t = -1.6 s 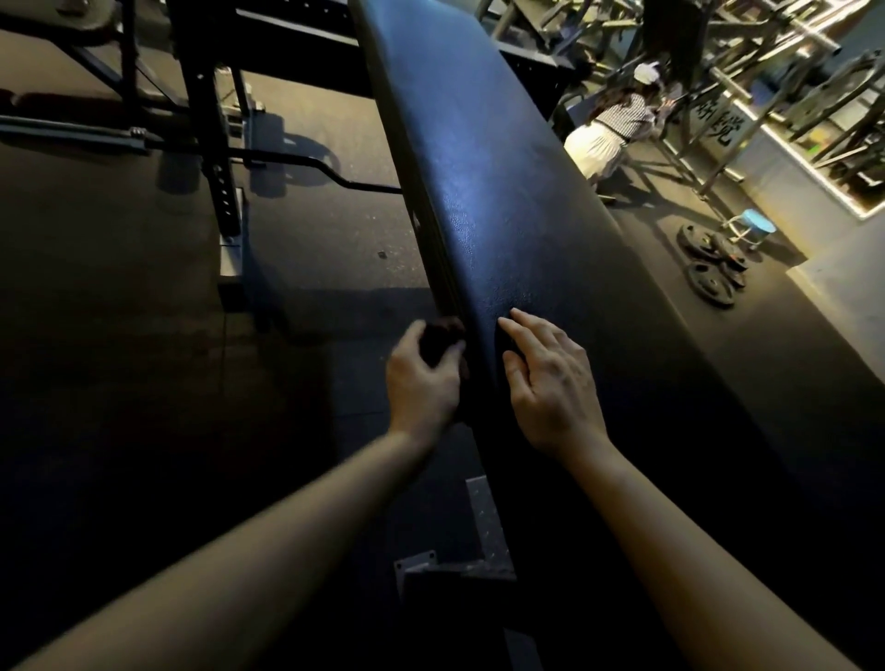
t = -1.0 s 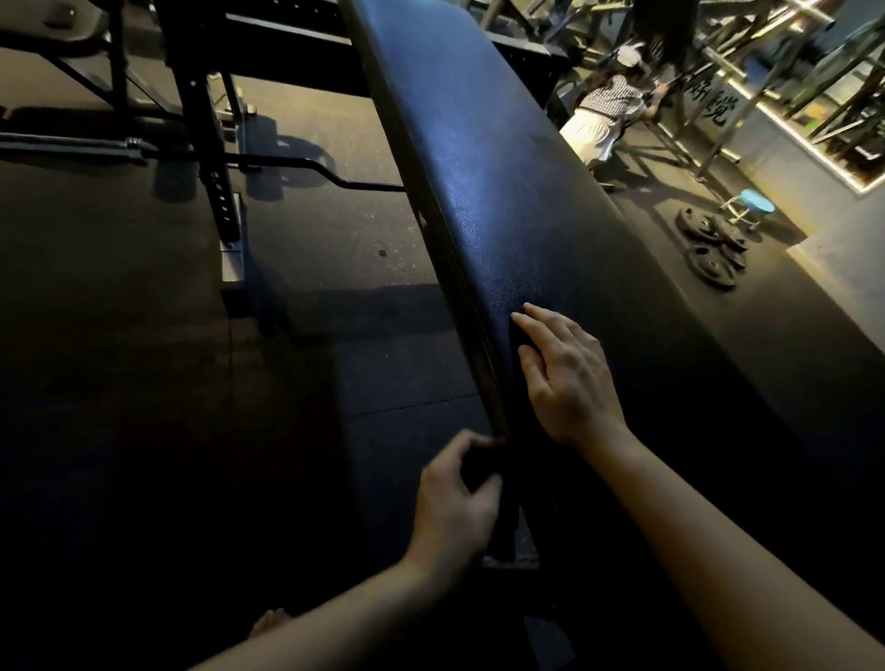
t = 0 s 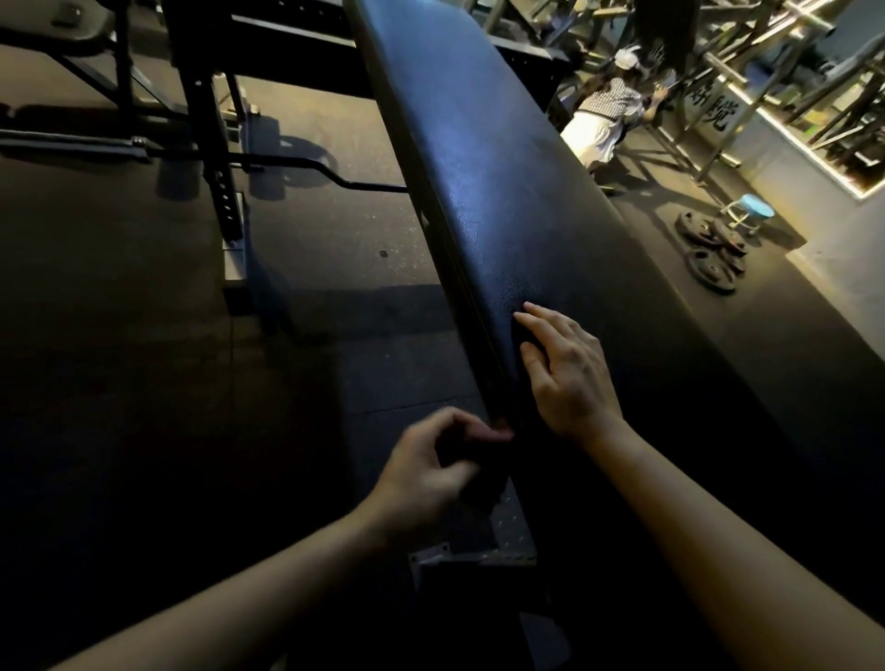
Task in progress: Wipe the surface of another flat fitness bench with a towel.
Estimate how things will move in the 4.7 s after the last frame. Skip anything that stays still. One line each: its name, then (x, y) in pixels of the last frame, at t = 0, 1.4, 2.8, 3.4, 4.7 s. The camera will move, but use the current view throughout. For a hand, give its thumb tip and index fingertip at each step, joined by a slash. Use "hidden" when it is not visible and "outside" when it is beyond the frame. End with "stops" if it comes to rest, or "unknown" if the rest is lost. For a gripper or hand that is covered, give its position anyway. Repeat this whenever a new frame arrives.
dark maroon towel: (474, 450) (477, 397) (448, 333) (405, 203) (403, 195)
left hand: (477, 463)/(481, 434) (494, 416)/(485, 394) (462, 339)/(452, 324) (416, 195)/(406, 191) (415, 194)/(414, 182)
right hand: (525, 343)/(517, 315) (523, 347)/(518, 317) (490, 287)/(494, 283) (468, 185)/(466, 184) (462, 182)/(463, 180)

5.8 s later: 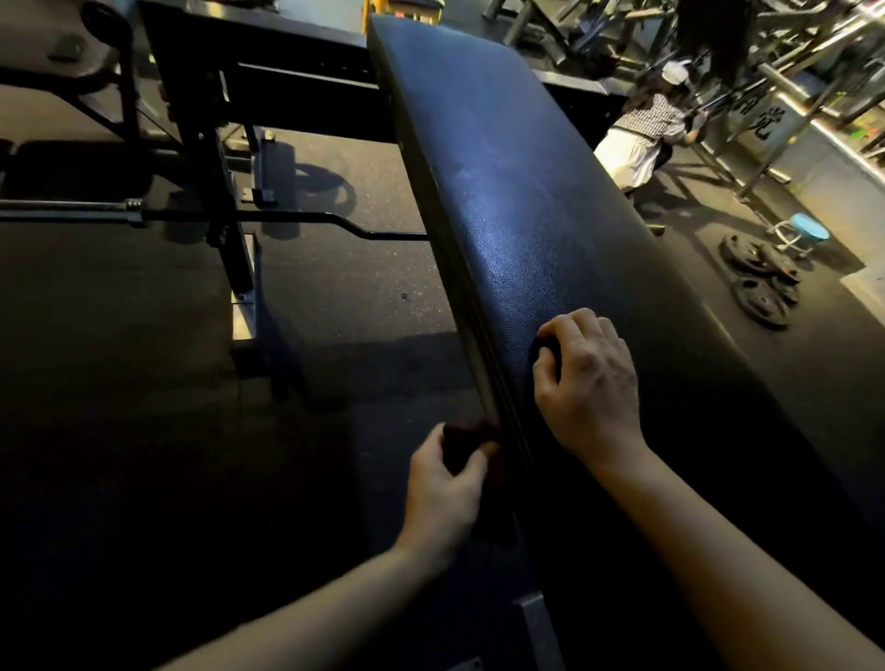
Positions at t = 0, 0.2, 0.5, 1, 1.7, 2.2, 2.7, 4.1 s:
dark maroon towel: (473, 450) (444, 312) (468, 438) (460, 379) (437, 289) (457, 380) (462, 387) (387, 171)
left hand: (491, 451)/(490, 446) (460, 319)/(457, 307) (489, 441)/(489, 435) (477, 376)/(475, 367) (444, 289)/(424, 273) (468, 388)/(461, 375) (476, 399)/(472, 381) (387, 167)/(398, 151)
right hand: (544, 351)/(544, 346) (545, 351)/(544, 345) (544, 350)/(543, 344) (545, 345)/(546, 343) (523, 302)/(519, 300) (519, 302)/(517, 300) (519, 302)/(518, 299) (442, 122)/(445, 110)

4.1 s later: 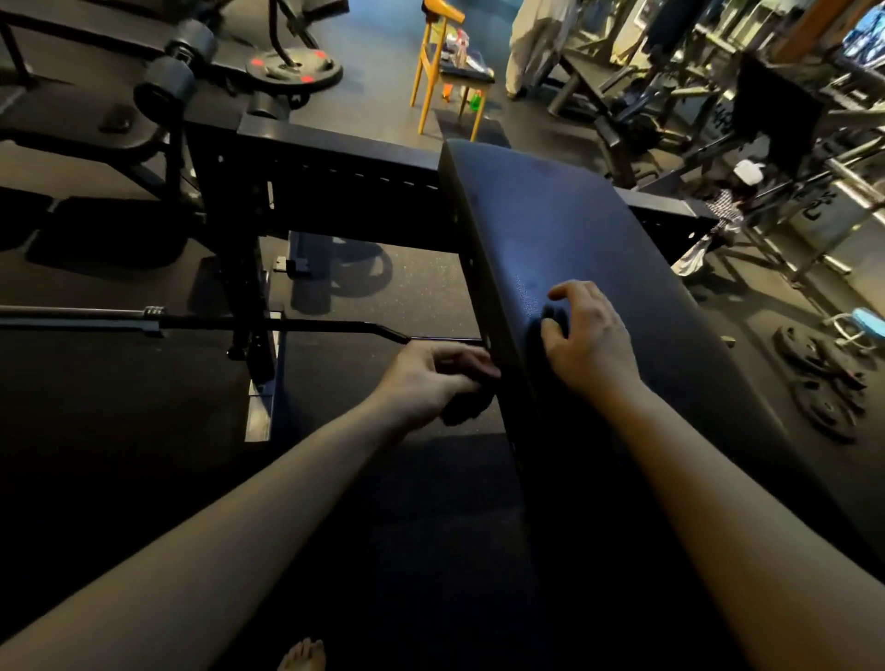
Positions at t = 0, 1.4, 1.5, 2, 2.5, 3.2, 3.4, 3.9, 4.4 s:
dark maroon towel: (470, 390) (480, 399) (489, 455) (493, 468) (487, 420) (471, 333) (476, 385) (466, 310) (464, 300)
left hand: (472, 387)/(488, 362) (496, 400)/(499, 387) (507, 455)/(509, 445) (511, 470)/(514, 458) (503, 418)/(506, 409) (484, 333)/(484, 323) (490, 382)/(496, 372) (481, 311)/(484, 299) (475, 299)/(479, 286)

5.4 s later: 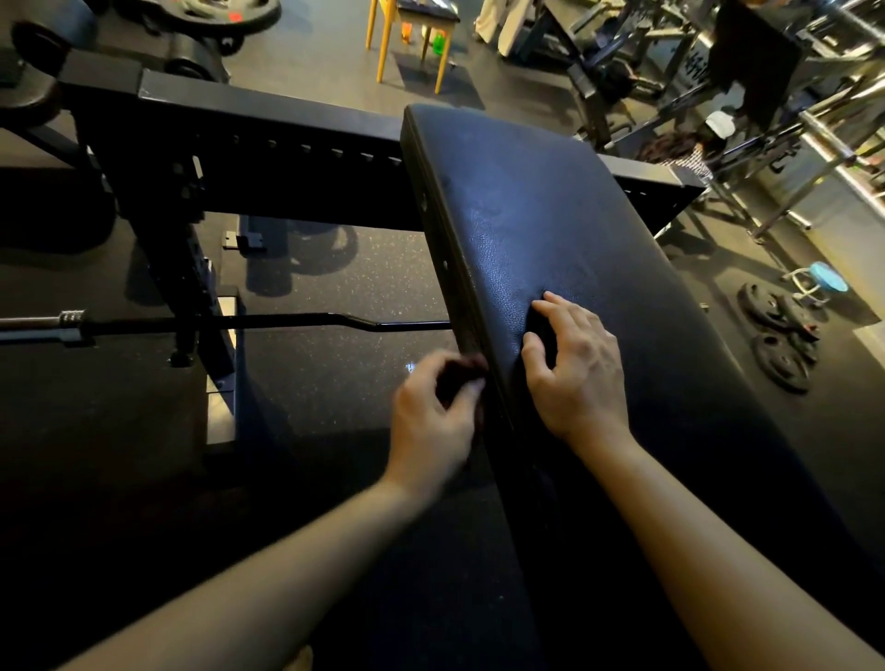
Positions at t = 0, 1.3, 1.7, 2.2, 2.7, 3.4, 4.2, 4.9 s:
dark maroon towel: (462, 379) (458, 479) (447, 308) (465, 383) (462, 391) (463, 480) (427, 264) (432, 286)
left hand: (479, 379)/(479, 372) (475, 473)/(467, 454) (450, 327)/(443, 305) (460, 418)/(474, 391) (470, 394)/(466, 391) (475, 485)/(460, 473) (436, 259)/(438, 249) (445, 288)/(446, 275)
right hand: (531, 333)/(535, 303) (533, 332)/(538, 305) (531, 334)/(538, 307) (530, 333)/(539, 306) (534, 332)/(540, 305) (534, 334)/(539, 314) (483, 215)/(488, 201) (483, 207)/(486, 199)

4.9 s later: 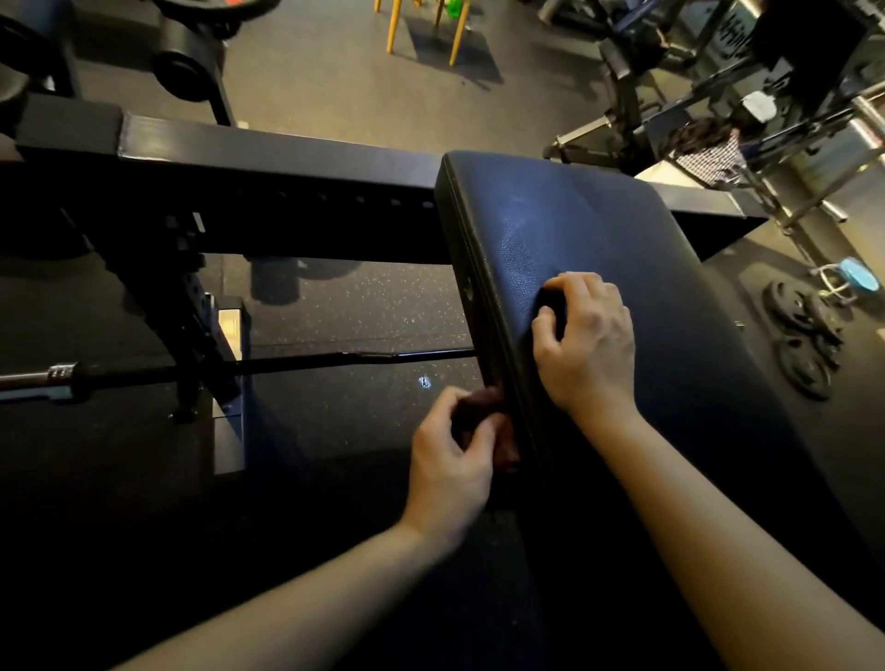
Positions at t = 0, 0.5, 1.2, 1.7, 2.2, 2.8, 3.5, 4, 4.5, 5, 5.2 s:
dark maroon towel: (485, 419) (470, 339) (460, 336) (460, 328) (452, 286) (440, 240) (453, 289) (413, 180) (450, 279) (438, 251) (455, 293)
left hand: (500, 419)/(504, 409) (478, 329)/(483, 318) (469, 331)/(473, 319) (470, 331)/(474, 322) (459, 285)/(467, 275) (449, 238)/(450, 231) (461, 288)/(462, 282) (408, 184)/(395, 166) (454, 283)/(456, 264) (444, 249)/(436, 239) (463, 293)/(459, 285)

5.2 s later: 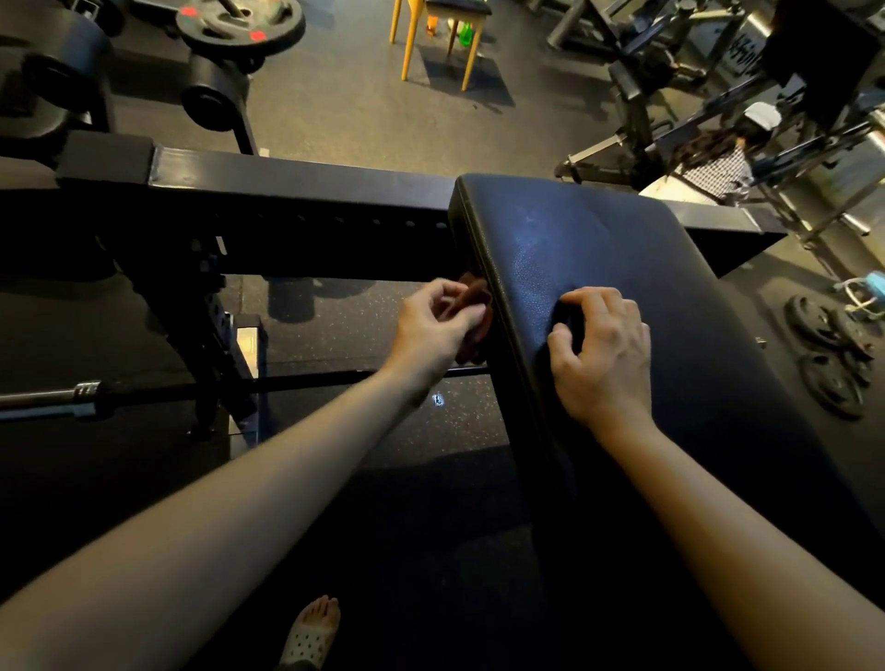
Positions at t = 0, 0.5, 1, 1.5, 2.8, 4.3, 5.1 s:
dark maroon towel: (469, 313) (509, 471) (573, 645) hidden hidden hidden hidden
left hand: (477, 313)/(473, 305) (525, 473)/(512, 452) (567, 634)/(596, 617) unknown
right hand: (561, 325)/(564, 304) (560, 323)/(565, 307) outside unknown

